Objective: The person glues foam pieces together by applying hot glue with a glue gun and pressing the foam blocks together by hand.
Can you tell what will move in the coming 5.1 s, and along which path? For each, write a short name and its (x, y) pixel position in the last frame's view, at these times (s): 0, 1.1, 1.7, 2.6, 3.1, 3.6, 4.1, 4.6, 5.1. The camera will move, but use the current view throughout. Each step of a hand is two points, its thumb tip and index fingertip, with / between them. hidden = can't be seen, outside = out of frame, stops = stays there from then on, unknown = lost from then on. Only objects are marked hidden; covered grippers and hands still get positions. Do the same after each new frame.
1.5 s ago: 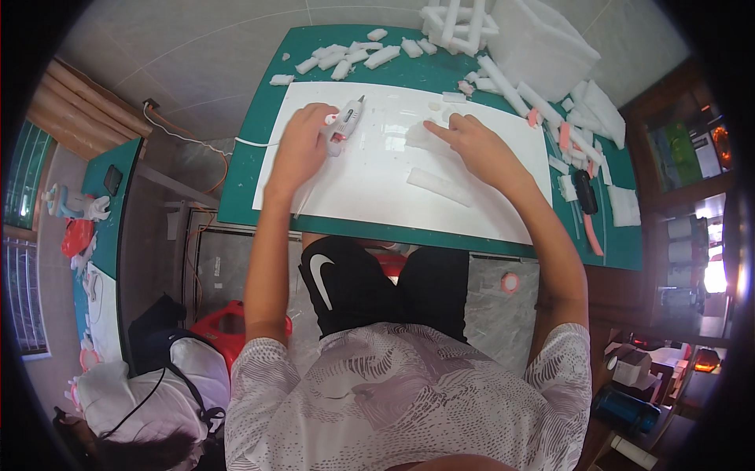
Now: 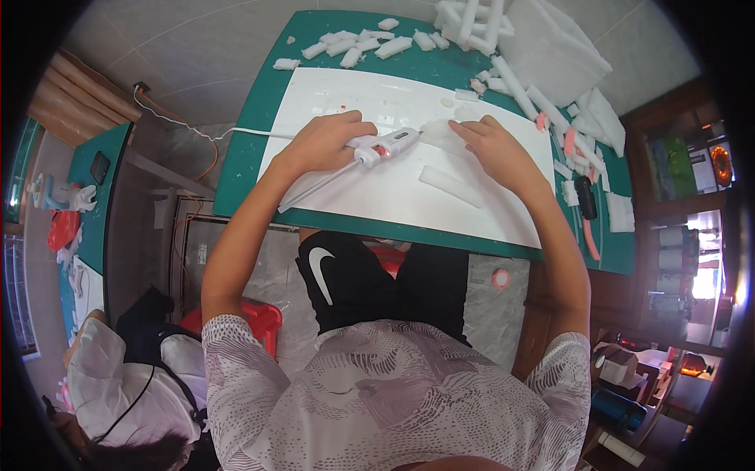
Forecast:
white hot glue gun: (385, 147) (386, 146) (385, 147) (359, 155) stops
small white foam block: hidden hidden hidden (413, 132) (436, 119) (422, 118) (417, 123) stops
left hand: (348, 147)/(369, 137) (349, 148)/(368, 138) (351, 149)/(367, 140) (403, 129)/(426, 103) (427, 126)/(445, 114) (416, 126)/(426, 113) (410, 129)/(422, 119) stops
right hand: (476, 146)/(453, 124) (475, 147)/(454, 125) (470, 148)/(454, 125) (471, 146)/(453, 123) (468, 145)/(452, 121) (476, 145)/(470, 131) (476, 149)/(470, 137) stops

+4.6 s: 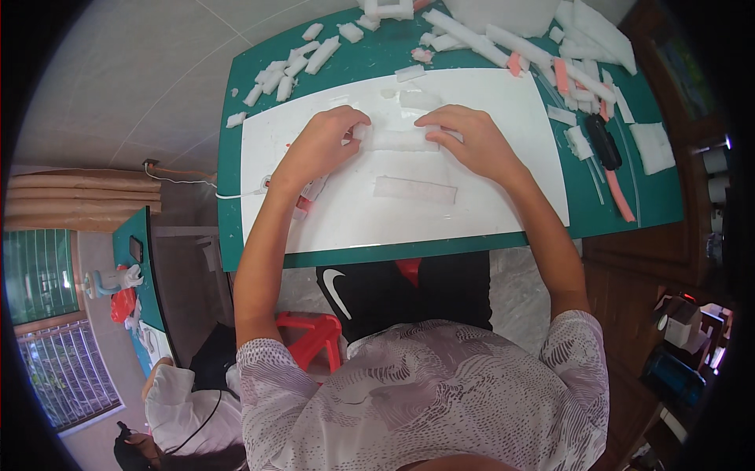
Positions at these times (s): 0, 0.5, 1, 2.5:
left hand: (354, 144)/(366, 125) (354, 143)/(367, 125) (353, 142)/(366, 109) (361, 148)/(363, 115)
right hand: (430, 135)/(423, 127) (429, 133)/(421, 124) (426, 135)/(418, 92) (425, 136)/(425, 114)

